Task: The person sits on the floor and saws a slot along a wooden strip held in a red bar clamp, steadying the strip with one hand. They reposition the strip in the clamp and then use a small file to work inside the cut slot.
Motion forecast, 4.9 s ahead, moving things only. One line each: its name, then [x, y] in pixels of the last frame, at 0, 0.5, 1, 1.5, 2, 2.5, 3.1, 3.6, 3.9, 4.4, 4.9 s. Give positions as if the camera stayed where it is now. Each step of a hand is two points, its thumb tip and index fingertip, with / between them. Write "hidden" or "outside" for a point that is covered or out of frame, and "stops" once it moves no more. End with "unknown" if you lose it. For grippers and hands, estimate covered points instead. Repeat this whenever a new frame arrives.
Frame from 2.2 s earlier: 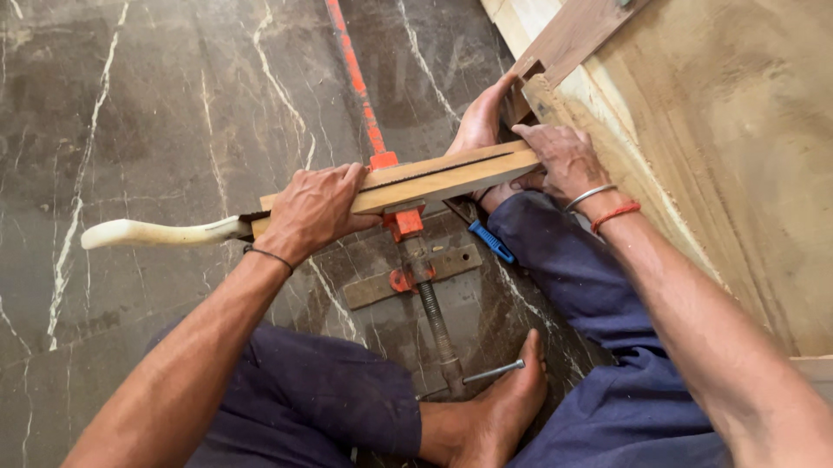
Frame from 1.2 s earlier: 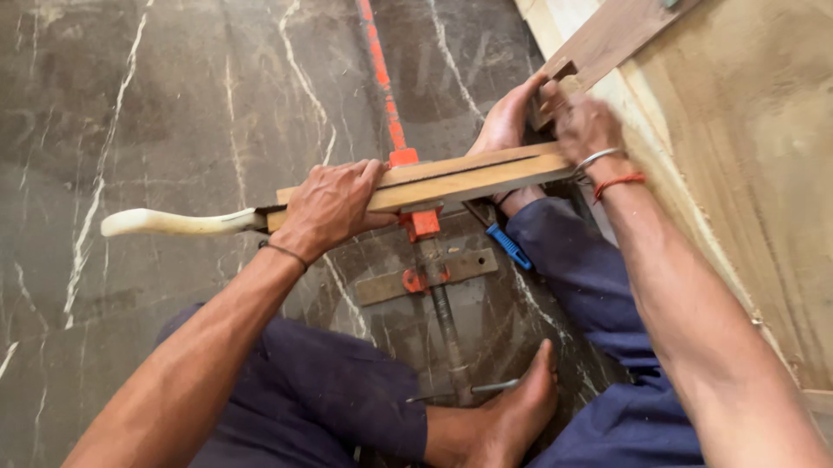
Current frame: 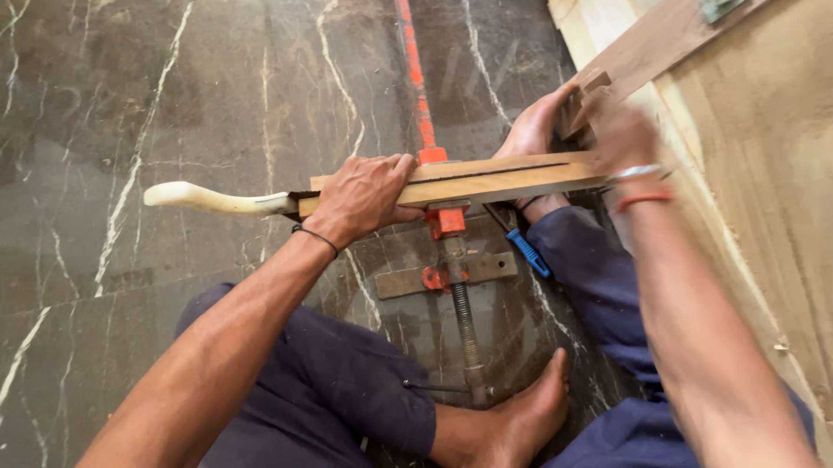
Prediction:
metal screw handle of red bar clamp: [449, 389] [449, 389] [453, 385] [463, 384] [528, 377] [507, 382] [502, 401] [502, 384] [501, 370] hidden hidden
right hand: [603, 79]/[590, 118] [578, 139]/[566, 153] [475, 395]/[506, 381] [497, 381]/[521, 390] [583, 359]/[593, 382] [515, 408]/[534, 376] [508, 409]/[511, 384] [498, 367]/[501, 356] [492, 341]/[504, 337] [486, 163]/[500, 164] [487, 179]/[499, 175]

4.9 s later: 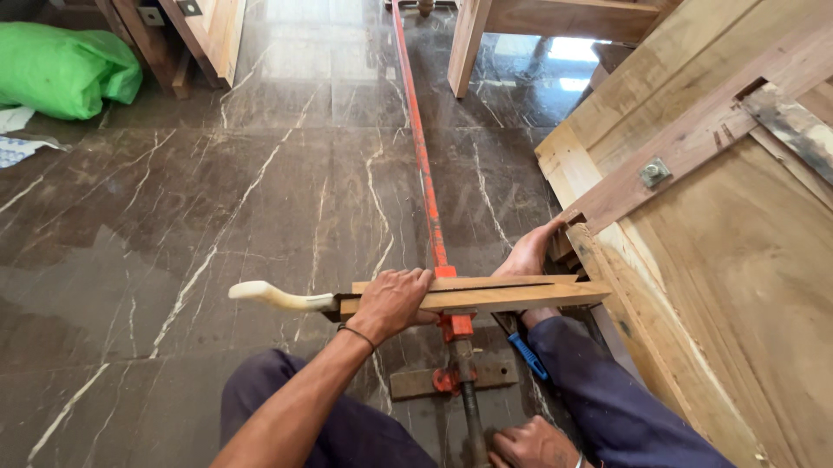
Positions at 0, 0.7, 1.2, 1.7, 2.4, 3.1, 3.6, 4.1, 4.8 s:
small file with blue handle: [515, 341] [515, 341] [515, 341] [515, 348] [543, 461] outside [496, 462] [503, 461] [526, 458]
left hand: [436, 318]/[423, 283] [440, 330]/[425, 290] [441, 331]/[427, 294] [442, 322]/[428, 284] [410, 310]/[393, 275] [397, 308]/[375, 277] [405, 313]/[379, 283] [407, 319]/[383, 285] [426, 318]/[401, 283]
right hand: [489, 291]/[500, 289] outside [553, 370]/[549, 356] [525, 353]/[519, 331] [539, 460]/[540, 442] outside/[486, 458] [488, 460]/[503, 449] [488, 467]/[511, 450] [507, 466]/[529, 458]

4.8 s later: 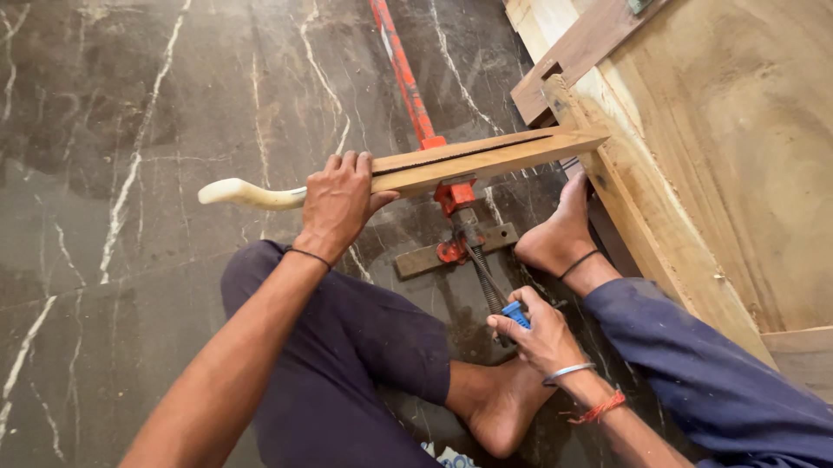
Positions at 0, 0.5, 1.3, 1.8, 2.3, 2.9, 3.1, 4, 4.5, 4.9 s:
small file with blue handle: [512, 309] [512, 312] [412, 241] [453, 252] [445, 121] [396, 110] [379, 123] [384, 80] [455, 137] [449, 281]
left hand: [398, 197]/[365, 162] [398, 201]/[366, 165] [350, 173]/[350, 165] [368, 208]/[360, 176] [362, 214]/[350, 179] [365, 214]/[357, 182] [365, 212]/[359, 181] stops
right hand: [492, 320]/[512, 311] [496, 323]/[513, 313] [420, 252]/[416, 233] [456, 258]/[453, 249] [462, 81]/[450, 93] [417, 49]/[424, 102] [384, 61]/[399, 112] [372, 37]/[390, 87] [466, 87]/[467, 134] [433, 273]/[433, 274]

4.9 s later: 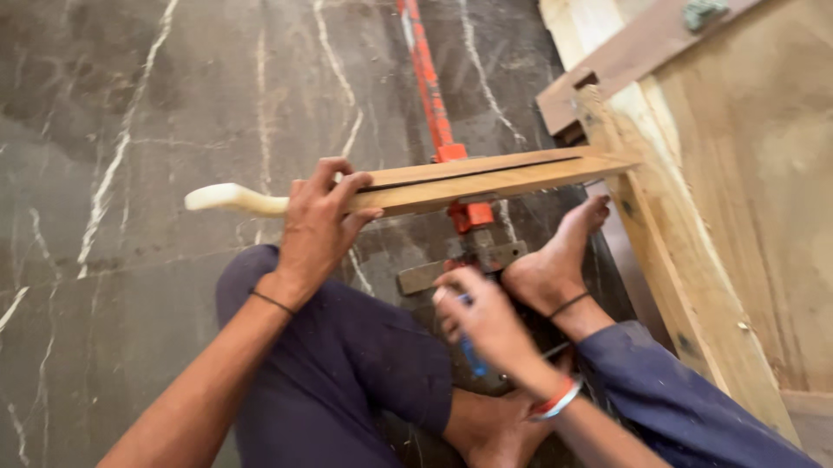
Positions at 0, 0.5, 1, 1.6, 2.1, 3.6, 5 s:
hand saw with cream handle: [267, 205] [267, 205] [267, 205] [283, 205] [283, 205] [287, 205] [273, 206]
small file with blue handle: [459, 306] [438, 310] stops
metal screw handle of red bar clamp: [552, 352] [540, 359] [531, 364] [535, 364] [536, 364] [520, 374] [520, 374]
left hand: [379, 214]/[367, 180] [395, 180]/[381, 167] [439, 226]/[423, 167] [448, 215]/[422, 168] [443, 209]/[429, 168] [448, 205]/[438, 167] [456, 161]/[432, 174]
right hand: [441, 290]/[440, 289] [502, 310]/[500, 304] [544, 360]/[547, 351] [548, 357]/[561, 354] [545, 358]/[567, 359] [560, 178]/[547, 198] [529, 151]/[525, 156]

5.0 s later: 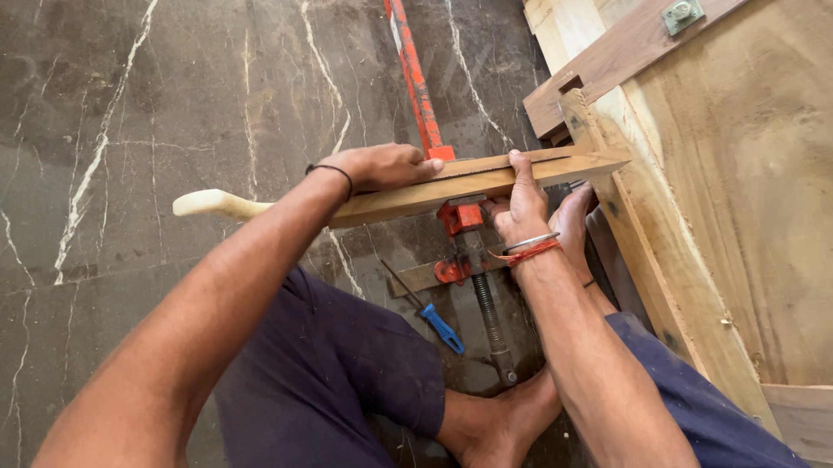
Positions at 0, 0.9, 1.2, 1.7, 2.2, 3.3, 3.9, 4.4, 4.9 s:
metal screw handle of red bar clamp: [510, 377] [510, 377] [510, 377] [510, 377] [510, 377] [510, 377] [510, 375] [510, 373] [530, 380]
left hand: [445, 164]/[421, 178] [435, 175]/[395, 195] [435, 174]/[395, 193] [435, 177]/[395, 190] [428, 149]/[415, 169] [432, 199]/[441, 156] [431, 201]/[439, 156] [431, 205]/[438, 155] [430, 208]/[438, 157]
right hand: [516, 154]/[512, 160] [516, 156]/[511, 162] [517, 156]/[512, 162] [517, 155]/[511, 162] [518, 155]/[514, 161] [526, 155]/[506, 162] [492, 380]/[497, 354] [513, 381]/[520, 372] [531, 386]/[541, 379]

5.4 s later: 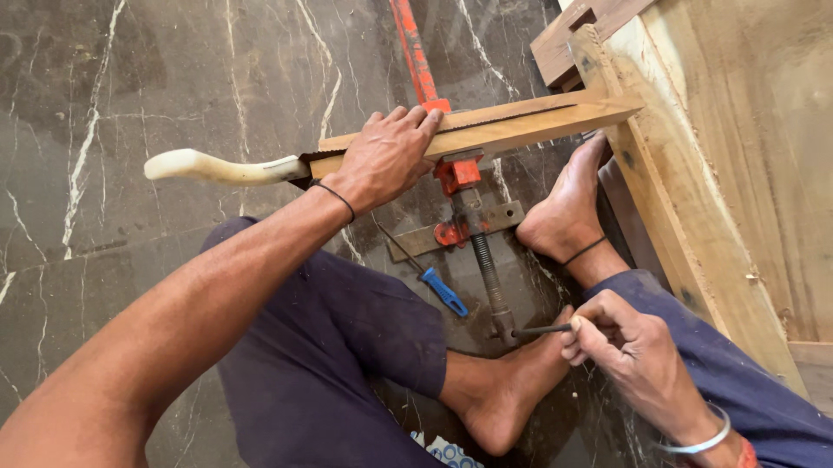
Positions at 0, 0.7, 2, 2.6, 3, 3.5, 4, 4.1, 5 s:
hand saw with cream handle: [254, 173] [237, 168] stops
small file with blue handle: [429, 276] [429, 276] [429, 276] [429, 276] [425, 269] [422, 264] [348, 217] [348, 218] [335, 179]
metal screw handle of red bar clamp: [541, 330] [513, 331] [514, 328] [501, 320] stops
left hand: [432, 167]/[435, 109] [388, 177]/[372, 137] [404, 165]/[370, 129] [397, 139]/[363, 145] [346, 102]/[344, 121] [336, 105]/[342, 116] [325, 120]/[323, 121] [325, 122]/[322, 120] [319, 99]/[309, 109]
right hand: [580, 325]/[575, 328] [545, 332]/[545, 317] [536, 313]/[536, 293] [516, 312]/[507, 288] [425, 290]/[431, 274] [428, 274]/[437, 266] [346, 224]/[344, 201] [345, 225]/[343, 201] [336, 186]/[331, 159]

